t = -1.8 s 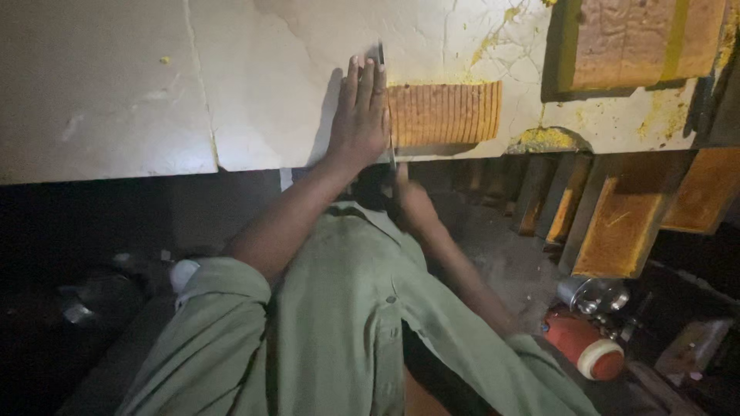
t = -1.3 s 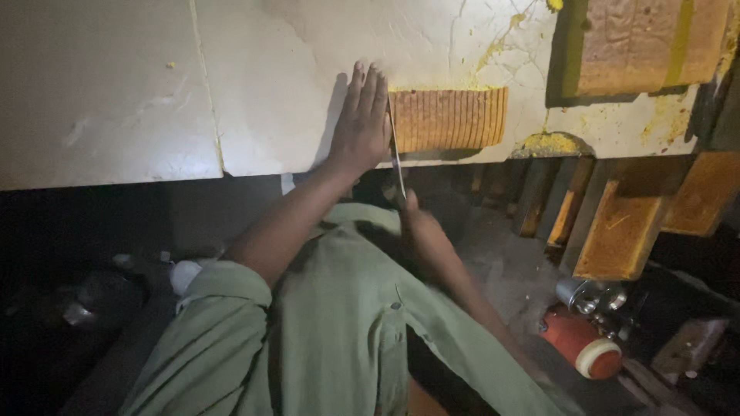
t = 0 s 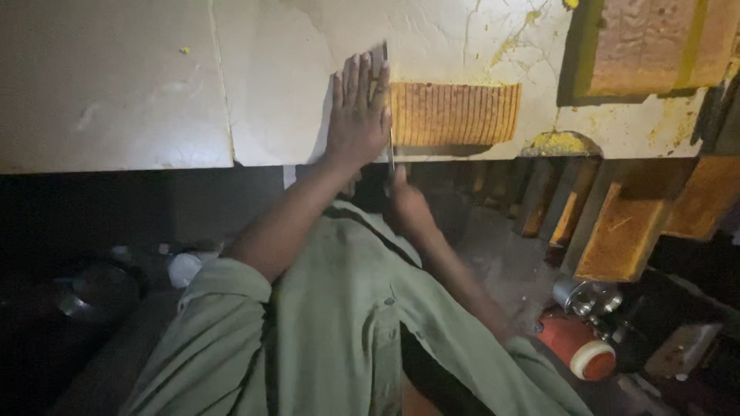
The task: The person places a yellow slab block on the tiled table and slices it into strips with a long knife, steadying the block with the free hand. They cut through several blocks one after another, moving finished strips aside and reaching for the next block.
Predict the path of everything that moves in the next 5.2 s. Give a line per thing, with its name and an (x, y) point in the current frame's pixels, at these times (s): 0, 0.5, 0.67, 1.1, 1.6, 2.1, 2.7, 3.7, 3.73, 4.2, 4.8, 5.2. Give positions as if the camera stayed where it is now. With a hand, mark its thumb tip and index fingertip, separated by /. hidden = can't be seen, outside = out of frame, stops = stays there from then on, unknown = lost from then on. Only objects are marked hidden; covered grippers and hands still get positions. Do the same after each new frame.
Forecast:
long slicing knife: (390, 133) (396, 166) (384, 113) (389, 162) (404, 69) (529, 114) (430, 21) (335, 51) (352, 51) (620, 94) (621, 141) (637, 70)
yellow block with brown top: (442, 113) (442, 113) (442, 113) (442, 113) (442, 113) (442, 113) (359, 95) outside stops
yellow block with brown top: (614, 44) (614, 44) (614, 44) (614, 44) (614, 44) (614, 44) (614, 44) (614, 44) (614, 44) (614, 44) (614, 44) (596, 41)
thin yellow trimming: (571, 3) (571, 3) (571, 3) (571, 3) (571, 3) (571, 3) (571, 3) (571, 3) (571, 3) (571, 3) outside hidden
yellow end piece: hidden hidden hidden hidden (359, 101) (358, 7) hidden hidden hidden hidden hidden hidden
left hand: (386, 108)/(381, 62) (382, 112)/(377, 66) (381, 112)/(376, 64) (374, 107)/(368, 63) (359, 91)/(342, 63) (358, 45)/(343, 27) (333, 148)/(284, 107) outside (133, 2)/outside (438, 156)/(438, 115) outside outside
right hand: (386, 208)/(402, 179) (390, 209)/(395, 214) (384, 189)/(401, 155) (374, 234)/(392, 194) (392, 173)/(407, 143) (498, 179)/(512, 161) (432, 92)/(436, 84) (396, 81)/(391, 64) (416, 85)/(414, 70) (570, 146)/(567, 142) (582, 169)/(585, 169) (584, 126)/(594, 115)

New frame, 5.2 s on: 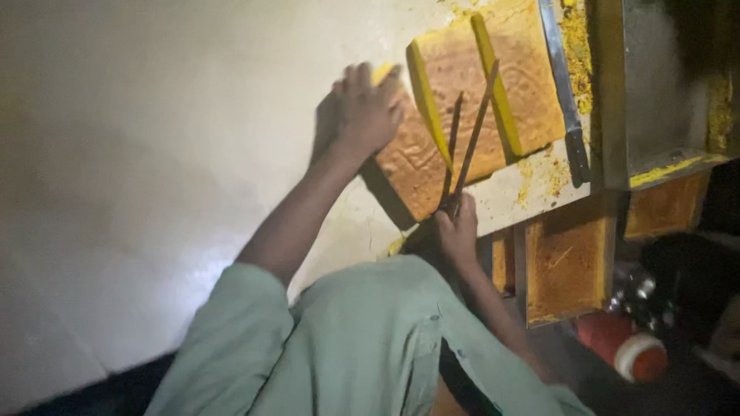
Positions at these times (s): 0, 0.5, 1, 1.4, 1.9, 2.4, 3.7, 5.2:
long slicing knife: (472, 144) (352, 214) (334, 261) (305, 229) (321, 238) (356, 270) (341, 294) (316, 264)
yellow block with brown top: (399, 150) (268, 262) (247, 290) stops
left hand: (392, 109)/(390, 67) (272, 278)/(219, 251) (315, 286)/(296, 238) (314, 263)/(296, 231) (315, 264)/(301, 242) (287, 236)/(272, 206) (304, 262)/(282, 230) (295, 256)/(271, 228)
right hand: (441, 212)/(447, 198) (363, 265)/(363, 256) (354, 310)/(355, 292) (325, 285)/(335, 268) (339, 296)/(346, 278) (368, 321)/(369, 298) (351, 354)/(357, 323) (337, 317)/(336, 286)

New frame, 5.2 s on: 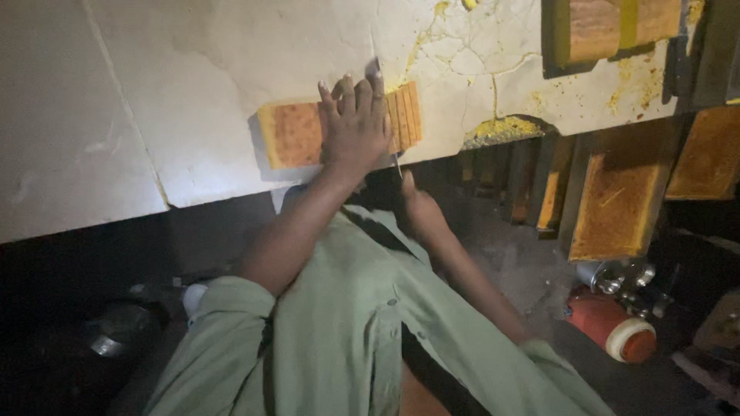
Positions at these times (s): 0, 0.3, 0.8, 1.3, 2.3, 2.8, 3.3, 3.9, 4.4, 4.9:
long slicing knife: (393, 144) (380, 82) (384, 104) (387, 147) (366, 100) (365, 90) (370, 135) (367, 144) (377, 177) (341, 111)
left hand: (385, 119)/(373, 75) (381, 118)/(369, 73) (377, 117)/(364, 71) (376, 119)/(362, 76) (365, 117)/(352, 75) (360, 115)/(345, 72) (358, 119)/(344, 76) (354, 124)/(339, 80) (349, 124)/(332, 82) (341, 119)/(328, 78)
right hand: (404, 206)/(410, 172) (384, 173)/(399, 133) (387, 178)/(399, 139) (397, 216)/(406, 179) (371, 173)/(383, 149) (366, 165)/(375, 139) (382, 201)/(390, 174) (382, 215)/(387, 181) (376, 235)/(381, 201) (351, 191)/(358, 149)

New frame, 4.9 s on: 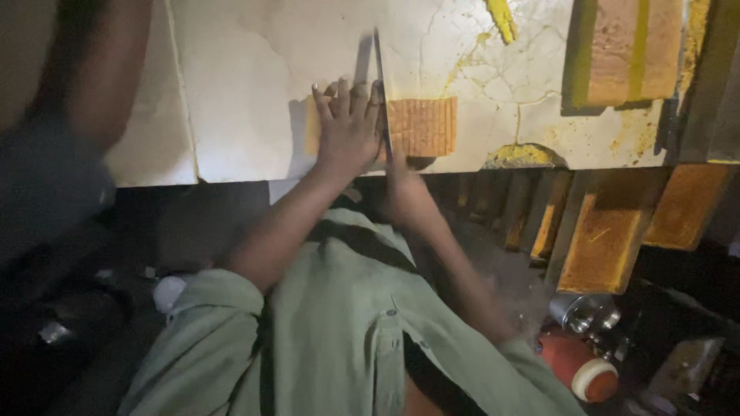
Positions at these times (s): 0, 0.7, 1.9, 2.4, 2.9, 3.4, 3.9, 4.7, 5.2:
long slicing knife: (385, 116) (384, 146) (363, 88) (366, 122) (378, 182) (353, 110) (352, 90) (345, 123) (340, 86)
left hand: (379, 124)/(374, 84) (374, 125)/(367, 83) (358, 110)/(356, 67) (358, 121)/(349, 78) (356, 127)/(350, 83) (350, 122)/(344, 78) (346, 122)/(337, 78) (338, 121)/(329, 76) (334, 119)/(328, 74)
right hand: (382, 192)/(393, 154) (373, 224)/(398, 182) (352, 161)/(366, 120) (360, 197)/(377, 162) (373, 238)/(385, 218) (343, 192)/(363, 153) (348, 175)/(364, 135) (342, 190)/(359, 170) (340, 176)/(353, 142)

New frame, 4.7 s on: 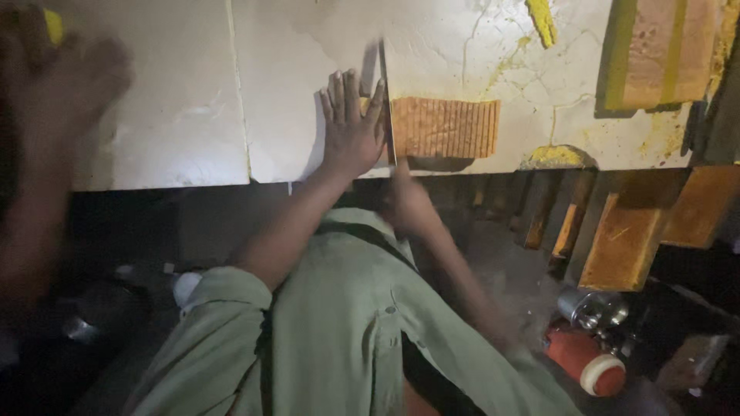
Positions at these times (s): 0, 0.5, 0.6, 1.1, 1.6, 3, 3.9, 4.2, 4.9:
long slicing knife: (390, 125) (384, 88) (383, 101) (383, 100) (376, 144) (521, 126) outside outside (434, 92)
yellow block with brown top: (423, 127) (423, 127) (423, 127) (423, 127) (423, 127) (423, 127) (302, 45) outside outside
left hand: (381, 122)/(377, 79) (376, 120)/(374, 77) (375, 122)/(372, 79) (372, 122)/(370, 78) (371, 123)/(367, 80) (343, 102)/(323, 75) (271, 94)/(216, 50) (218, 39)/(152, 9) (279, 84)/(242, 51)
right hand: (386, 190)/(400, 171) (380, 176)/(392, 143) (377, 188)/(390, 160) (378, 176)/(390, 148) (367, 221)/(388, 192) (479, 194)/(500, 170) (382, 78)/(387, 63) outside (458, 138)/(456, 126)

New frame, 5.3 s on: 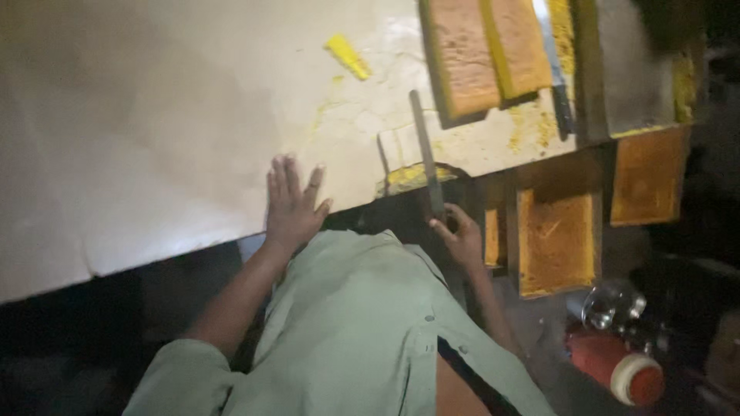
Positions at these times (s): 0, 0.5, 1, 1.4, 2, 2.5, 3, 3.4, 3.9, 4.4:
long slicing knife: (429, 164) (480, 159) (497, 70) (362, 142) (359, 190) (317, 144) (327, 185) (366, 217) (313, 145) (329, 183)
yellow block with brown top: (462, 55) (462, 55) (428, 76) (262, 159) (260, 174) (253, 195) stops
thin yellow trimming: (347, 57) outside hidden hidden hidden hidden hidden hidden hidden hidden
thin yellow trimming: hidden hidden hidden hidden hidden hidden (327, 169) (332, 145) (333, 123) (333, 123)
left hand: (329, 202)/(317, 165) (388, 42)/(395, 8) (425, 45)/(416, 12) (238, 170)/(198, 148) (320, 191)/(308, 124) (320, 179)/(308, 145) (321, 183)/(305, 143) (316, 173)/(310, 162) (310, 174)/(299, 140) (314, 176)/(301, 142)
right hand: (432, 222)/(439, 207) (461, 200)/(467, 196) (462, 138)/(471, 122) (374, 197)/(368, 188) (368, 245)/(373, 228) (326, 199)/(340, 184) (342, 247)/(346, 222) (365, 269)/(372, 256) (322, 208)/(334, 180) (343, 247)/(348, 214)

